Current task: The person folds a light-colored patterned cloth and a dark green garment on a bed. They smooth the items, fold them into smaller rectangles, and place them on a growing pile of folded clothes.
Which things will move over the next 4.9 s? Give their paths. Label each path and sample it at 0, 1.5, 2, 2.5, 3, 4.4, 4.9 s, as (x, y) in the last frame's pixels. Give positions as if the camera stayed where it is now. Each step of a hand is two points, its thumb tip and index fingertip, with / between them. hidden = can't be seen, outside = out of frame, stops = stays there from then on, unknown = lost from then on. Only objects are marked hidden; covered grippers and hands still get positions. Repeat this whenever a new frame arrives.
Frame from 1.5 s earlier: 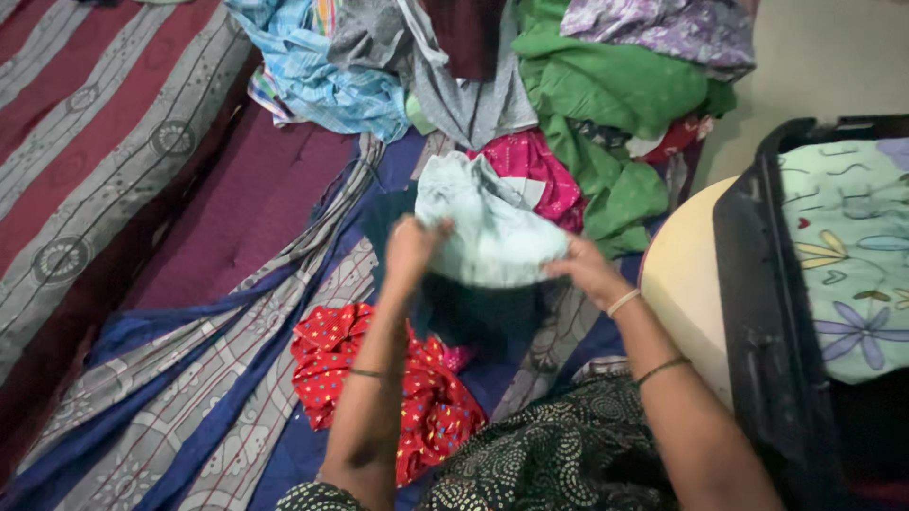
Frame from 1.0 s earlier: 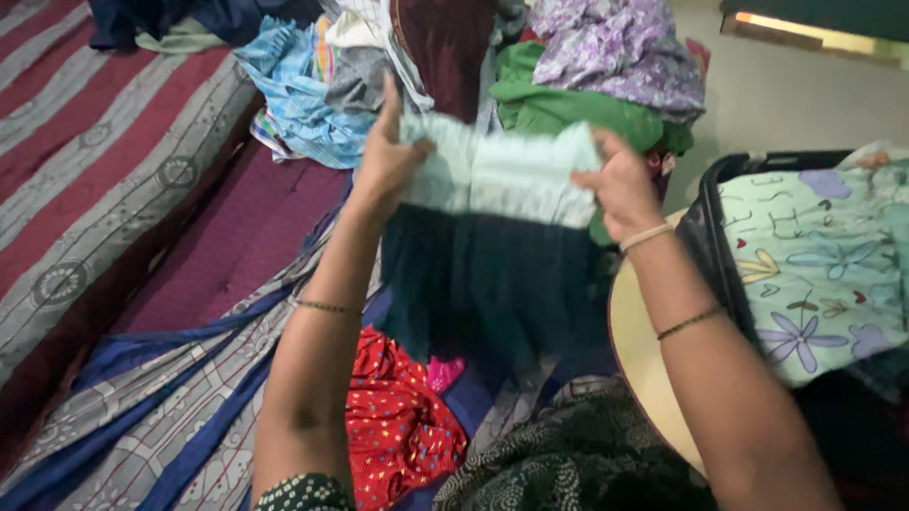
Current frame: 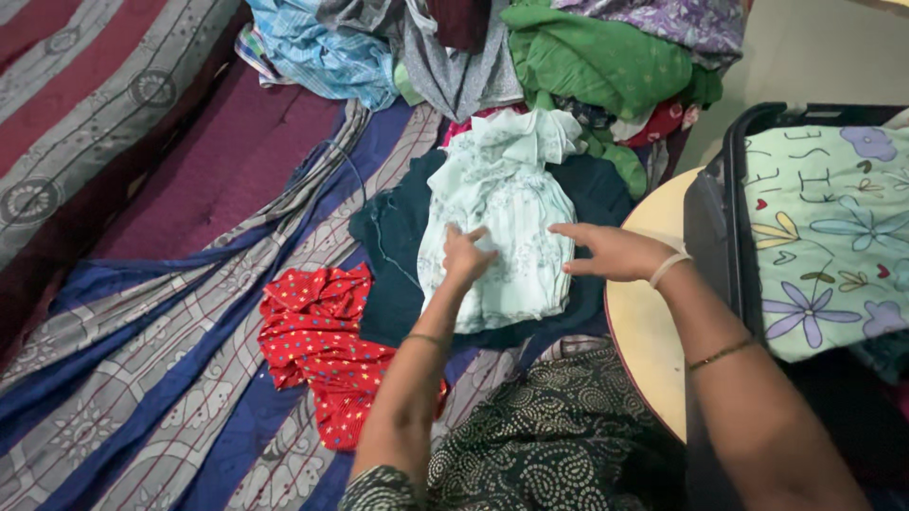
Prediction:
dress with mint floral top and dark green skirt: (500, 244) (546, 234) (453, 299) (458, 319) (459, 303) (452, 306) (461, 305)
left hand: (496, 256)/(482, 231) (323, 75)/outside (460, 237)/(445, 218) (463, 249)/(470, 246) (486, 169)/(470, 129) (464, 279)/(467, 266) (482, 277)/(470, 272)
right hand: (567, 271)/(553, 227) (791, 43)/(777, 13) (542, 249)/(538, 224) (516, 261)/(518, 245) (516, 212)/(527, 185) (488, 254)/(489, 255) (487, 256)/(487, 264)

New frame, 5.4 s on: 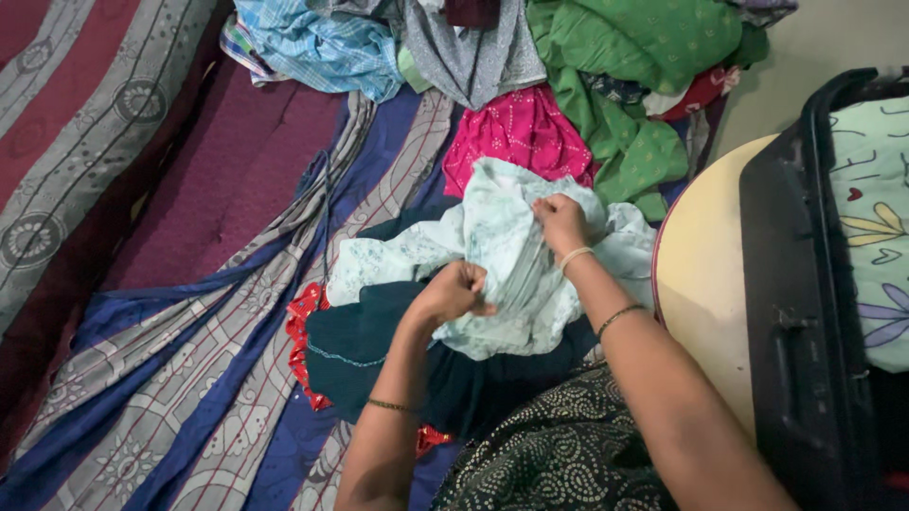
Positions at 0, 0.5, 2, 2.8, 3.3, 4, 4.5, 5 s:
dress with mint floral top and dark green skirt: (476, 309) (463, 295) (498, 310) (480, 300) (499, 303) (547, 137) (592, 157) (556, 221)
left hand: (493, 307)/(473, 293) (532, 239)/(528, 243) (569, 198)/(561, 203) (634, 480)/(652, 476) (530, 247)/(514, 211) outside outside (387, 40)/(392, 9)
right hand: (535, 205)/(538, 217) (544, 208)/(548, 213) (588, 194)/(584, 189) (594, 230)/(595, 210) (591, 236)/(618, 206) outside outside (796, 37)/(785, 14)

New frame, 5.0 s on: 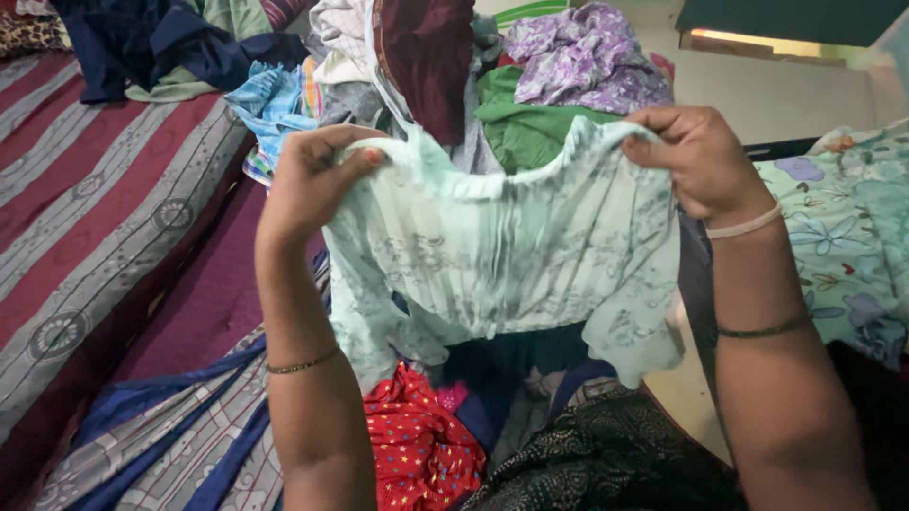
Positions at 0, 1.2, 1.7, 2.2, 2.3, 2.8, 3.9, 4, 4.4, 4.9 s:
dress with mint floral top and dark green skirt: (500, 270) (501, 279) (468, 219) (536, 237) (520, 218) (504, 268) (516, 179) (528, 168) (502, 223) (568, 121)
left hand: (382, 162)/(386, 146) (510, 166)/(528, 102) (509, 6)/(499, 16) (418, 24)/(423, 28) (419, 59)/(441, 34) (414, 137)/(444, 120) (433, 23)/(439, 3) (422, 18)/outside (434, 37)/(433, 22) (381, 58)/(366, 42)
right hand: (619, 152)/(610, 141) (525, 156)/(537, 119) (471, 200)/(492, 163) (490, 197)/(505, 165) (482, 233)/(494, 204) (529, 270)/(548, 262) (572, 121)/(606, 109) (585, 102)/(623, 70) (516, 208)/(565, 108) (576, 117)/(623, 70)

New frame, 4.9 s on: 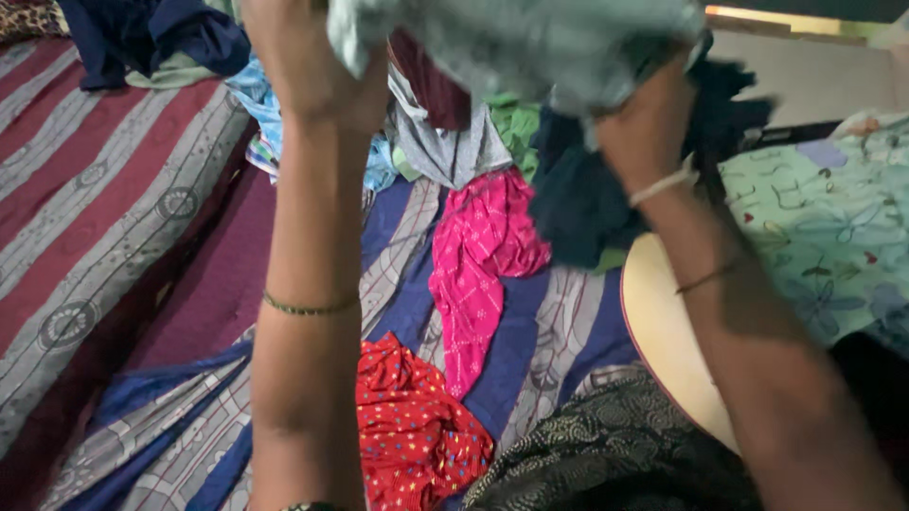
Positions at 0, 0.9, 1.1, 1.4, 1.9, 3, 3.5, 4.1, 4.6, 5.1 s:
dress with mint floral top and dark green skirt: (582, 99) (527, 311) (524, 304) (526, 311) (516, 296) (517, 285) (525, 298) (481, 217) (475, 288) (490, 290)
left hand: (381, 32)/(364, 15) (506, 357)/(495, 310) (504, 365)/(497, 324) (505, 367)/(497, 331) (511, 364)/(498, 321) (487, 295)/(468, 282) (527, 366)/(540, 332) (457, 286)/(484, 261) (461, 342)/(461, 319) (466, 293)/(463, 289)
right hand: (590, 95)/(642, 42) (522, 278)/(507, 268) (513, 248)/(506, 234) (498, 264)/(494, 246) (534, 182)/(533, 167) (570, 180)/(562, 154) (533, 266)/(539, 222) (572, 229)/(573, 203) (531, 207)/(535, 149) (493, 368)/(480, 353)

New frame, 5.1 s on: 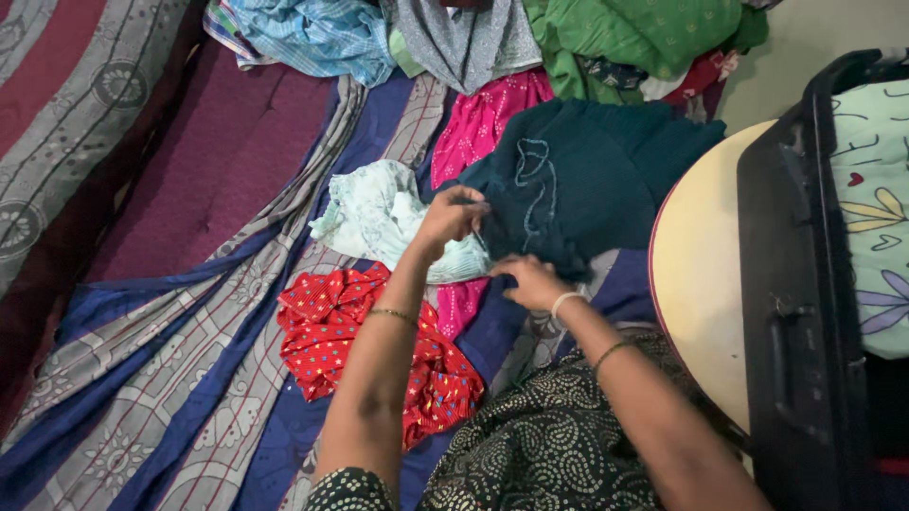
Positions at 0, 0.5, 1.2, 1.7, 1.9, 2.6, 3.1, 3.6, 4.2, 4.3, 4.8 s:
dress with mint floral top and dark green skirt: (511, 206) (499, 204) (513, 197) (525, 228) (523, 241) (522, 243) (523, 242) (578, 60) (501, 222) (498, 225) (493, 245)
left hand: (483, 210)/(481, 203) (440, 96)/(413, 58) (468, 227)/(464, 212) (467, 154)/(466, 149) (466, 193)/(457, 175) (455, 255)/(452, 211) (468, 196)/(463, 170) (440, 30)/outside (447, 252)/(437, 243) (454, 238)/(443, 222) (437, 263)/(401, 213)
right hand: (506, 292)/(493, 274) (523, 260)/(508, 247) (523, 258)/(531, 235) (586, 153)/(594, 137) (568, 167)/(573, 144) (565, 177)/(555, 165) (569, 202)/(560, 181) (814, 15)/outside (521, 319)/(509, 308) (514, 308)/(499, 293) (562, 233)/(542, 198)

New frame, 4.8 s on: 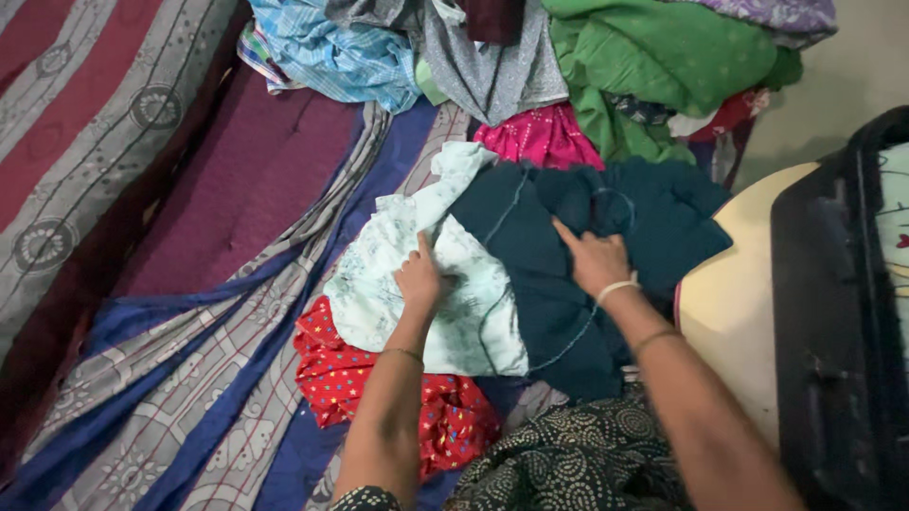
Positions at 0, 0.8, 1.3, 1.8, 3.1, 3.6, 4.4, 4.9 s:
dress with mint floral top and dark green skirt: (511, 267) (522, 279) (527, 280) (528, 281) (529, 215) stops
left hand: (453, 282)/(419, 230) (503, 266)/(487, 261) (496, 275)/(493, 236) (467, 302)/(475, 278) (499, 259)/(501, 237) (505, 247)/(501, 249) stops
right hand: (583, 257)/(563, 221) (525, 232)/(522, 217) (566, 80)/(558, 54) (563, 263)/(567, 249) (538, 250)/(537, 236) (517, 210)/(519, 194) (516, 255)/(524, 246) (512, 255)/(524, 238)

